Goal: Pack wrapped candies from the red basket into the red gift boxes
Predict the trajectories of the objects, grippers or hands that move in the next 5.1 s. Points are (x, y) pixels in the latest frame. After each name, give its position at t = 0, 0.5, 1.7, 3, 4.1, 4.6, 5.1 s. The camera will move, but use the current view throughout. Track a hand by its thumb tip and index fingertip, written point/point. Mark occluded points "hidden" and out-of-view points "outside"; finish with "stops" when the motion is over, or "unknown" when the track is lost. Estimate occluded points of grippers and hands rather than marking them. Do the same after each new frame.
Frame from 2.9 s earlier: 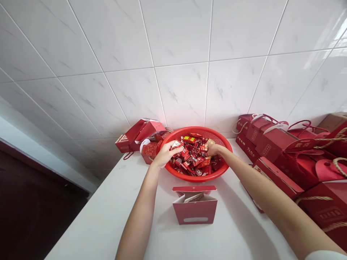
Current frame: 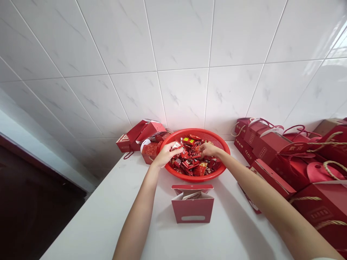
red gift box with oval window: (192, 206) (192, 206) (192, 206) (192, 206) (192, 206) (192, 199) (193, 198)
handful of red and white wrapped candies: (176, 147) (176, 147) (177, 149) (176, 148) (177, 173) (181, 171) (186, 176)
orange-red candy packet: hidden (195, 147) (193, 149) (187, 152) (190, 182) (192, 178) hidden
left hand: (186, 150)/(185, 146) (186, 150)/(185, 146) (188, 153)/(183, 152) (186, 149)/(183, 146) (180, 180)/(185, 165) (189, 177)/(197, 167) (194, 183)/(199, 170)
right hand: (200, 159)/(202, 155) (196, 149)/(196, 148) (188, 154)/(191, 152) (195, 163)/(198, 161) (204, 189)/(200, 189) (201, 181)/(193, 180) (206, 186)/(200, 180)

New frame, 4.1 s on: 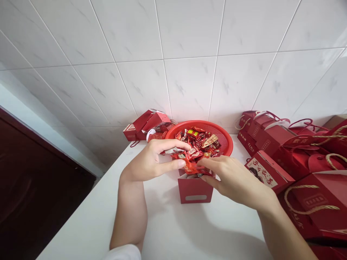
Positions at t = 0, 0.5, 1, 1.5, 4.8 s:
red gift box with oval window: (195, 187) (195, 182) (195, 181) (196, 182) (282, 110)
handful of red and white wrapped candies: (183, 155) (186, 155) (190, 160) (191, 157) hidden
left hand: (185, 162)/(191, 150) (194, 161)/(201, 152) (198, 166)/(203, 156) (200, 163)/(199, 160) (202, 181)/(208, 171)
right hand: (207, 172)/(202, 173) (204, 165)/(197, 165) (209, 171)/(202, 166) (211, 174)/(201, 167) (291, 105)/(288, 112)

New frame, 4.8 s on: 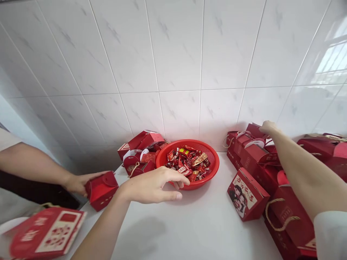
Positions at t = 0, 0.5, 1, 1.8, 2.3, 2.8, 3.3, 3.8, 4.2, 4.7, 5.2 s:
small red gift box with rope handles: (46, 233) (46, 233) (46, 233) (171, 226) (192, 214) (193, 217) (196, 214) stops
bunch of candies with yellow and red biscuit packet: hidden hidden hidden hidden hidden hidden (194, 163) (179, 151) stops
right hand: (261, 127)/(261, 133) (247, 110)/(256, 111) (182, 136)/(180, 130) (191, 206)/(188, 213) (207, 205)/(209, 206) (197, 174)/(200, 175) (193, 162)/(199, 162) (188, 169)/(192, 166) (192, 173)/(192, 171) (187, 170)/(190, 169) (184, 158)/(190, 155)

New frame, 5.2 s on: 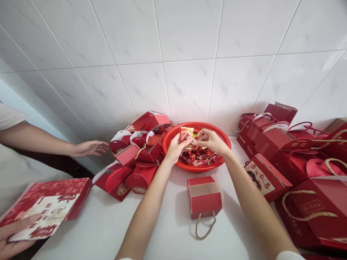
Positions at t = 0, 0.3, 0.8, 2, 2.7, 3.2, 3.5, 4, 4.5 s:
bunch of candies with yellow and red biscuit packet: (187, 136) (186, 135) (186, 135) (188, 136) (188, 137) (188, 145) (194, 185) (195, 180) (198, 188)
dark red wrapped candy: hidden hidden hidden hidden hidden hidden (216, 171) (212, 176) (214, 181)
left hand: (194, 139)/(189, 134) (191, 138)/(187, 133) (192, 139)/(188, 133) (194, 139)/(190, 134) (193, 140)/(190, 135) (192, 148)/(193, 143) (193, 203)/(198, 193) (187, 194)/(190, 190) (186, 198)/(193, 194)
right hand: (193, 142)/(199, 138) (208, 157)/(208, 153) (202, 157)/(200, 149) (211, 152)/(207, 150) (207, 154)/(207, 148) unknown

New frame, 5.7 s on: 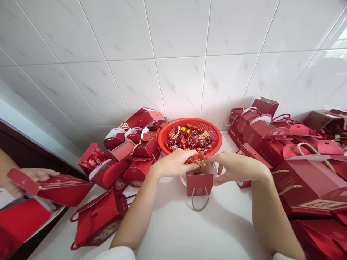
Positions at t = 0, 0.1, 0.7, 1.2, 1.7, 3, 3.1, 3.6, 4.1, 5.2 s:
small red gift box with rope handles: (200, 180) (200, 180) (200, 181) (199, 183) (205, 190) (207, 186) (207, 186) (205, 184) (203, 185) (202, 191)
bunch of candies with yellow and red biscuit packet: (197, 160) (198, 159) (198, 168) (197, 173) (202, 184) (202, 187) (202, 187) hidden hidden hidden
left hand: (199, 165)/(198, 165) (198, 167)/(195, 167) (192, 176)/(193, 171) (191, 189)/(194, 177) (193, 197)/(191, 184) (201, 203)/(195, 186) (205, 200)/(194, 184) (196, 189)/(195, 183) (205, 191)/(200, 174) (205, 193)/(197, 184)
right hand: (214, 183)/(210, 174) (217, 184)/(213, 178) (217, 182)/(213, 177) (217, 182)/(209, 174) (218, 184)/(209, 176) (215, 174)/(214, 166) (213, 176)/(214, 165) (213, 183)/(211, 169) (212, 181)/(214, 182) (217, 196)/(216, 195)

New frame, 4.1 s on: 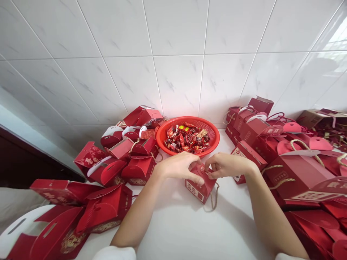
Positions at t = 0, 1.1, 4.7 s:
small red gift box with rope handles: (201, 182) (200, 190) (297, 114)
left hand: (204, 186)/(199, 170) (203, 188)/(195, 180) (192, 157)/(195, 153)
right hand: (210, 177)/(212, 177) (214, 191)/(214, 191) (280, 93)/(294, 95)

